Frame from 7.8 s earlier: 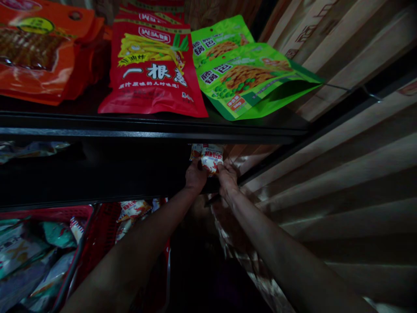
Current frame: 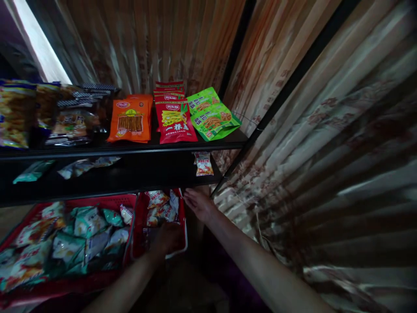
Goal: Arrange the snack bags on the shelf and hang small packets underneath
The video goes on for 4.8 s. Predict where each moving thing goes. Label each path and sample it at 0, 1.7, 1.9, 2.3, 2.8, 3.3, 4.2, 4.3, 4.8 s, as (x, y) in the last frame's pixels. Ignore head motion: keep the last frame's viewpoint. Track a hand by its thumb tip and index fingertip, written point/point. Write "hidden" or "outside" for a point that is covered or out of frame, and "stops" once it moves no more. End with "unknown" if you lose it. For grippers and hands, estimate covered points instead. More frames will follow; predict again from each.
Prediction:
small white and orange snack packet with striped edges: hidden (149, 230) (155, 221) (145, 217) (150, 214) (151, 217) (157, 195) (157, 194) (150, 199)
left hand: (181, 230)/(182, 229) (142, 227)/(145, 223) (139, 221)/(141, 219) (141, 204)/(143, 203) (147, 207)/(148, 202) (145, 204)/(149, 202) (133, 203)/(139, 205) (135, 205)/(140, 205) (129, 206)/(127, 206)

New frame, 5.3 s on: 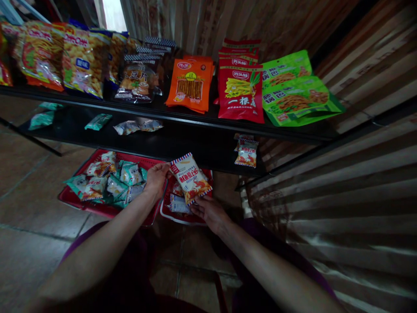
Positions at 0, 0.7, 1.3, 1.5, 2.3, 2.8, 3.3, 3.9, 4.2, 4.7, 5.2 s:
small white and orange snack packet with striped edges: (191, 177) (190, 176) (188, 170) (190, 171) (203, 183) (202, 183) (199, 178) (191, 167) (192, 165) (200, 162) (190, 174)
left hand: (172, 165)/(171, 169) (178, 172)/(176, 175) (186, 183)/(184, 172) (188, 186)/(186, 177) (195, 193)/(194, 187) (195, 197)/(192, 191) (192, 191)/(190, 187) (188, 184)/(187, 180) (189, 181)/(186, 177) (196, 190)/(197, 176) (174, 161)/(176, 165)
right hand: (193, 197)/(196, 198) (190, 195)/(193, 194) (205, 187)/(207, 181) (212, 177)/(212, 174) (213, 170)/(215, 171) (215, 170)/(218, 170) (215, 169)/(218, 169) (202, 180)/(203, 173) (203, 180)/(204, 172) (198, 177)/(197, 171) (196, 189)/(195, 181)

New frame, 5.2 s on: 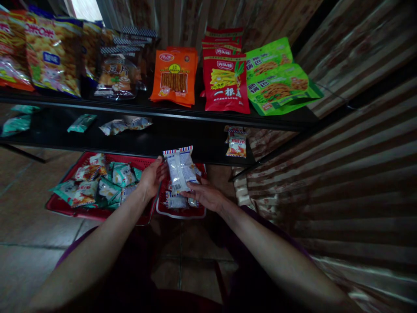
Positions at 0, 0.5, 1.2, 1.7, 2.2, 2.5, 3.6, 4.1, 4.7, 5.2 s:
small white and orange snack packet with striped edges: (180, 170) (174, 175) (174, 173) (180, 167) (183, 165) (181, 166) (176, 169) (193, 190) (190, 159) (211, 137)
left hand: (164, 158)/(166, 161) (164, 158)/(161, 162) (160, 156)/(157, 161) (167, 167)/(168, 167) (175, 170)/(174, 166) (176, 168)/(172, 168) (178, 173)/(175, 161) (192, 189)/(192, 179) (191, 165)/(191, 165) (211, 140)/(208, 139)
right hand: (187, 184)/(186, 175) (184, 192)/(184, 183) (185, 188)/(188, 185) (190, 182)/(193, 179) (191, 180)/(194, 178) (192, 180)/(193, 178) (194, 178)/(191, 170) (201, 169)/(201, 170) (205, 168)/(203, 169) (213, 149)/(217, 147)

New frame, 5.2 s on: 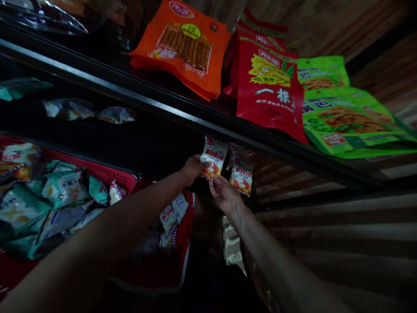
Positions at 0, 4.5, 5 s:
small white and orange snack packet with striped edges: (212, 158) (216, 144) (216, 144)
left hand: (213, 163)/(209, 160) (144, 255)/(151, 261) (160, 248)/(167, 248)
right hand: (212, 175)/(217, 174) (185, 218)/(182, 210) (184, 212)/(179, 209)

